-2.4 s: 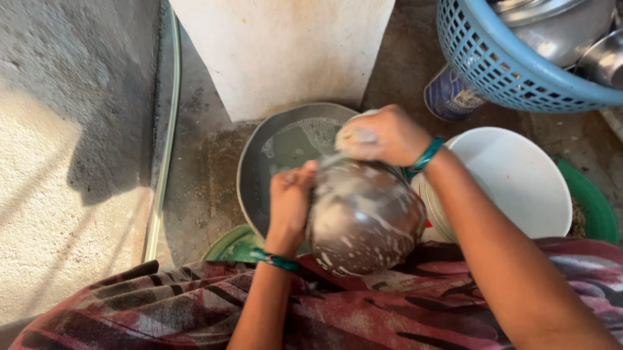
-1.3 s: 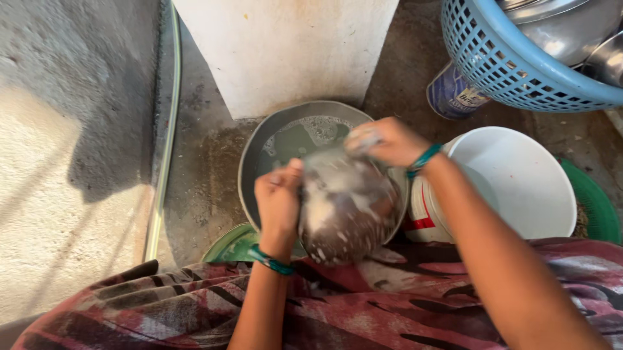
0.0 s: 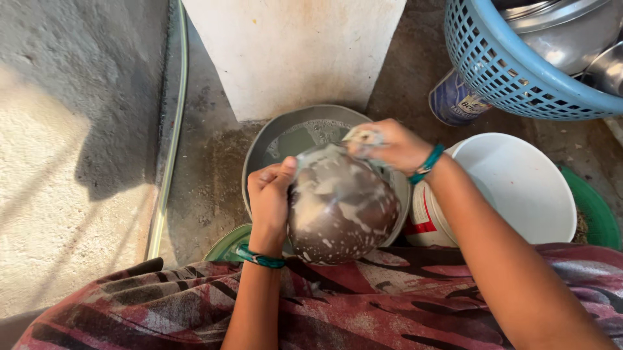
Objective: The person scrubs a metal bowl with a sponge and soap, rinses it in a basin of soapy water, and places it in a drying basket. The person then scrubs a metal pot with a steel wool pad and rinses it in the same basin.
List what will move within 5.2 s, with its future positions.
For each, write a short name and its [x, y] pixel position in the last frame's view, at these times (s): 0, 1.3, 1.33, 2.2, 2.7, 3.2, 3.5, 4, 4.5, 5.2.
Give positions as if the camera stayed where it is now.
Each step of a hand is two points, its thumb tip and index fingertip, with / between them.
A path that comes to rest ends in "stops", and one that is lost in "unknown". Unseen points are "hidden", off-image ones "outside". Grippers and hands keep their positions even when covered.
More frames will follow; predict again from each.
steel pot: [343, 206] [350, 187] [351, 196] [351, 188] [321, 183] [344, 173] [326, 172] [297, 165] [287, 172] [298, 158]
soapy beige sponge: [362, 139] [375, 124] [363, 133] [376, 119] [334, 146] [366, 147] [384, 148] [363, 167] [312, 161] [306, 203]
left hand: [289, 156]/[290, 185] [293, 159]/[298, 170] [300, 162]/[307, 165] [308, 155]/[302, 184] [288, 158]/[298, 185] [273, 161]/[272, 189] [247, 156]/[274, 144] [264, 182]/[252, 142] [262, 170]/[264, 126] [275, 165]/[284, 112]
right hand: [352, 147]/[350, 147] [364, 138]/[358, 139] [360, 145]/[354, 144] [362, 117]/[357, 121] [314, 202]/[317, 151] [384, 129]/[351, 150] [367, 148]/[369, 142] [356, 167]/[360, 143] [317, 204]/[302, 192] [288, 217]/[285, 200]

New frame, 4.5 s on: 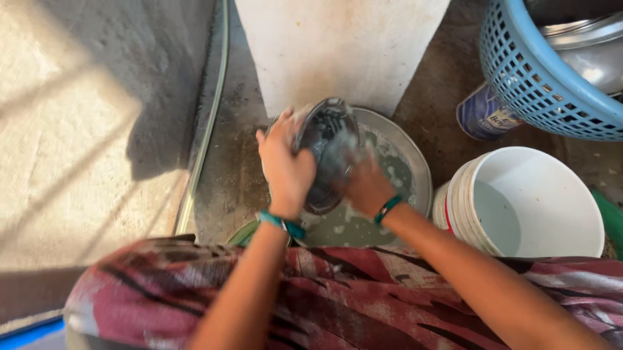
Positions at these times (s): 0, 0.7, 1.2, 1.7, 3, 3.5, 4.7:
steel pot: [319, 156] [334, 141] [328, 145] [326, 142] [333, 159] [333, 160] [329, 151]
soapy beige sponge: [340, 154] [330, 191] [322, 220] [345, 206] [338, 202] [365, 140] hidden
left hand: [297, 151]/[305, 110] [312, 145]/[328, 97] [314, 148]/[334, 106] [316, 147]/[336, 108] [315, 143]/[332, 111] [317, 151]/[337, 109] [312, 145]/[336, 104]
right hand: [339, 196]/[326, 181] [311, 202]/[310, 186] [326, 211]/[318, 192] [349, 197]/[333, 183] [328, 205]/[326, 191] [362, 175]/[353, 169] [341, 195]/[336, 179]

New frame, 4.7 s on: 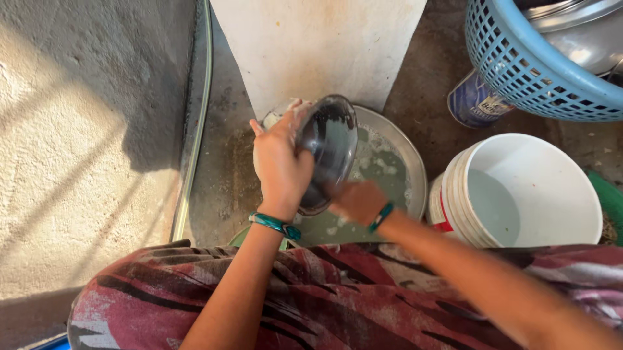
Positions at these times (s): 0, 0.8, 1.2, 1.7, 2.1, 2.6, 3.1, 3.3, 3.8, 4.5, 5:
steel pot: [313, 154] [327, 120] [327, 136] [336, 135] [327, 171] [342, 167] [365, 172] [350, 176] [343, 195] [339, 194] [339, 190]
soapy beige sponge: hidden hidden [326, 232] [335, 178] [341, 137] [371, 157] hidden hidden hidden hidden hidden
left hand: [295, 150]/[313, 105] [320, 139]/[339, 96] [310, 145]/[330, 101] [321, 146]/[344, 103] [303, 163]/[330, 123] [301, 166]/[303, 138] [324, 176]/[330, 144] [316, 180]/[323, 148] [316, 194]/[315, 172] [311, 198]/[311, 176] [313, 188]/[309, 175]
right hand: [335, 194]/[328, 179] [309, 207]/[313, 191] [309, 206]/[316, 202] [306, 214]/[308, 205] [352, 164]/[350, 159] [353, 160]/[349, 144] [345, 181]/[346, 180] [336, 200]/[342, 200] [331, 222]/[332, 221] [335, 201]/[335, 204] [333, 195]/[335, 195]

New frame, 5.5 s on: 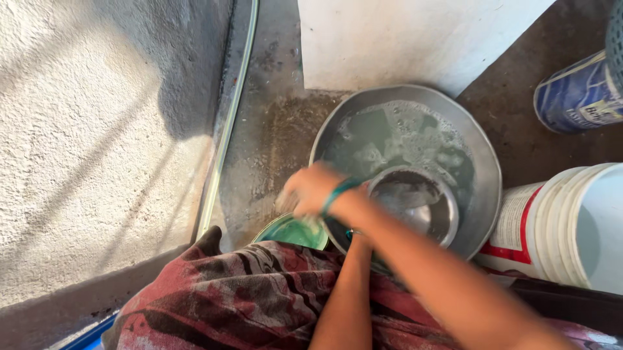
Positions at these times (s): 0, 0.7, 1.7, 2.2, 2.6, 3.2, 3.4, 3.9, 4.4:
steel pot: [409, 208] [376, 188] [395, 159] [398, 160] [393, 162] [403, 161] [388, 159] [395, 187] [381, 177]
soapy beige sponge: [287, 198] [263, 188] stops
left hand: [374, 199]/[371, 182] [343, 185]/[330, 168] [364, 172]/[355, 144] [370, 174]/[361, 147] [364, 171]/[356, 144] [366, 167]/[359, 152] [347, 170]/[357, 178] [360, 151]/[366, 160] [373, 141]/[367, 162]
right hand: [304, 212]/[298, 206] [364, 164]/[365, 155] [359, 190]/[358, 186] [367, 194]/[367, 192] [366, 199]/[365, 198] [384, 210]/[386, 206] [370, 178]/[371, 180] [423, 151]/[412, 163] [434, 186]/[421, 182]

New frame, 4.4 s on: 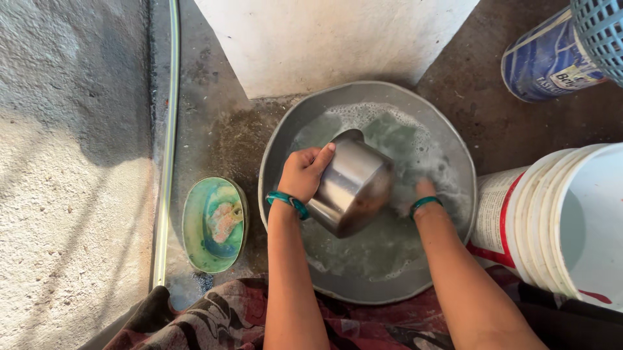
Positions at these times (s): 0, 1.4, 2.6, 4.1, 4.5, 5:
steel pot: [349, 185] [293, 142] [269, 94] [346, 193] [348, 202] [350, 202]
steel wool pad: [204, 281] [204, 281] [204, 281] [308, 217] [331, 209] [328, 209]
left hand: [332, 147]/[331, 169] [228, 134]/[261, 145] [178, 128]/[221, 145] [302, 181]/[311, 200] stops
right hand: [414, 170]/[400, 167] [341, 235]/[335, 224] [231, 208]/[230, 204] [340, 219]/[338, 203] [367, 210]/[346, 188] [367, 216]/[346, 190]

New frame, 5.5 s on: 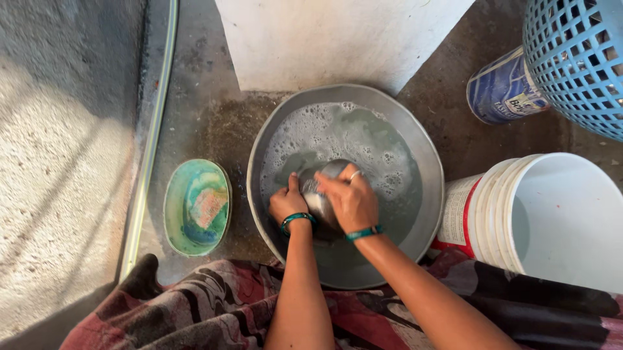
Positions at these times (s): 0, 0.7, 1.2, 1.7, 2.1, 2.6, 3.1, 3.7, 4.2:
steel wool pad: [313, 187] [335, 172] [318, 210] [342, 180] [360, 165] [343, 165] [320, 168] [331, 171] [324, 175]
right hand: [319, 198]/[314, 190] [333, 188]/[328, 179] [319, 202]/[319, 191] [341, 179]/[342, 174] [353, 168]/[357, 166] [345, 171]/[342, 161] [329, 181]/[318, 169] [334, 177]/[327, 163] [344, 174]/[337, 163]

